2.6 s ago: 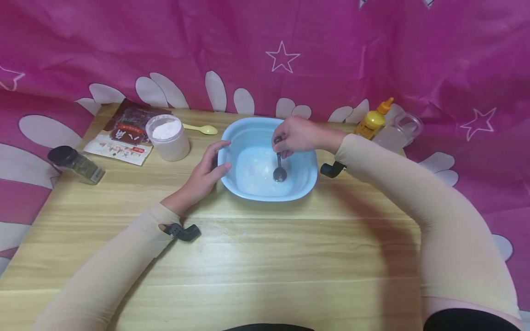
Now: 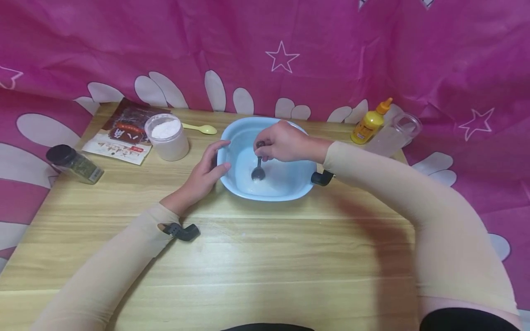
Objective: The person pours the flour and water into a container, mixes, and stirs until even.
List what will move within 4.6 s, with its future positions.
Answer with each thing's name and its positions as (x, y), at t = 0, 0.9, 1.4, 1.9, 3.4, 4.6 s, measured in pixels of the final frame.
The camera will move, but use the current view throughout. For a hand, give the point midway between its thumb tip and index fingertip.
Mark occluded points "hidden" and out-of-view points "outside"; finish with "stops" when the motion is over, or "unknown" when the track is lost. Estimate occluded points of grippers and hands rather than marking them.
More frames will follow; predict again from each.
metal spoon: (259, 165) (267, 157) (259, 150) (250, 159) (265, 145) (273, 143)
right hand: (252, 153) (255, 144) (249, 140) (241, 146) (256, 132) (265, 130)

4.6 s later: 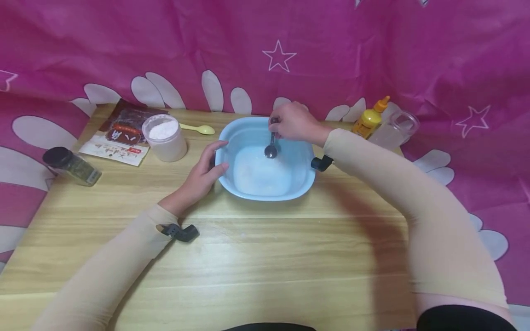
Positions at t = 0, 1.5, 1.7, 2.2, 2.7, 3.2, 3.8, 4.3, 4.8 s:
metal spoon: (272, 143) (263, 169) (247, 173) (258, 164) (257, 146) (252, 149) (247, 158) (269, 160) (271, 141)
right hand: (263, 129) (251, 153) (239, 157) (247, 149) (248, 132) (245, 135) (239, 142) (257, 143) (263, 128)

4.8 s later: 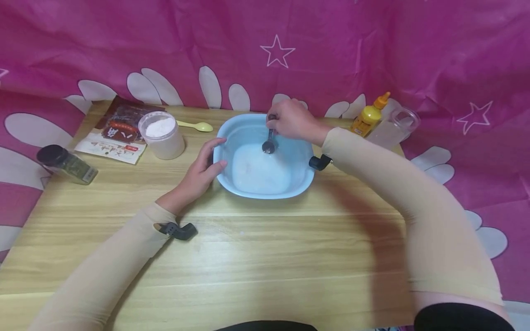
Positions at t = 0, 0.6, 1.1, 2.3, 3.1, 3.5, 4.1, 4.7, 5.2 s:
metal spoon: (270, 139) (266, 153) (277, 165) (269, 173) (246, 164) (259, 169) (261, 151) (262, 150) (264, 147)
right hand: (261, 125) (260, 138) (266, 149) (257, 156) (237, 148) (244, 151) (249, 134) (250, 132) (253, 129)

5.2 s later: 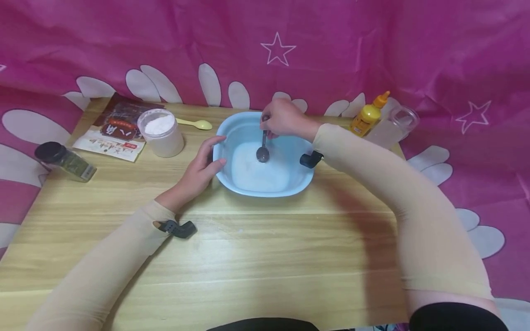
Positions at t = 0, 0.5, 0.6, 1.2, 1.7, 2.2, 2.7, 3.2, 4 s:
metal spoon: (263, 145) (262, 144) (263, 146) (260, 151) (260, 150) (245, 148) (269, 135) (266, 160) (266, 159)
right hand: (253, 127) (253, 126) (254, 128) (251, 132) (251, 133) (238, 131) (261, 122) (257, 144) (258, 143)

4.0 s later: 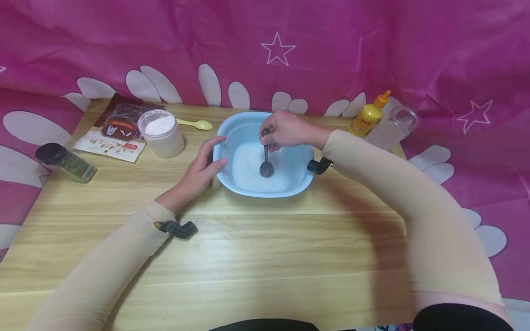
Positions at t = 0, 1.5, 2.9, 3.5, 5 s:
metal spoon: (266, 159) (274, 166) (253, 171) (276, 150) (268, 158)
right hand: (258, 143) (261, 147) (242, 151) (263, 135) (257, 144)

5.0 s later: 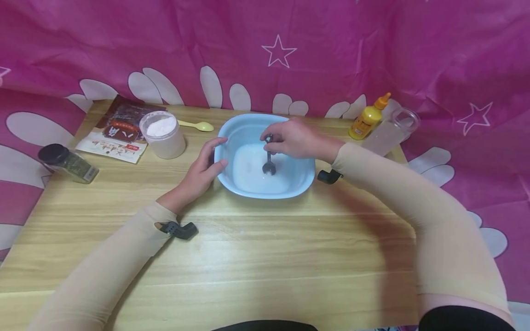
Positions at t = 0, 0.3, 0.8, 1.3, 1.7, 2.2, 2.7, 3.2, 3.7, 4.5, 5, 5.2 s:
metal spoon: (269, 159) (253, 169) (245, 155) (269, 141) (255, 164) (267, 157) (265, 165) (267, 154) (268, 147) (253, 165) (265, 143) (255, 162)
right hand: (258, 146) (239, 154) (234, 138) (257, 128) (245, 148) (255, 139) (253, 146) (254, 136) (256, 130) (242, 144) (253, 125) (244, 143)

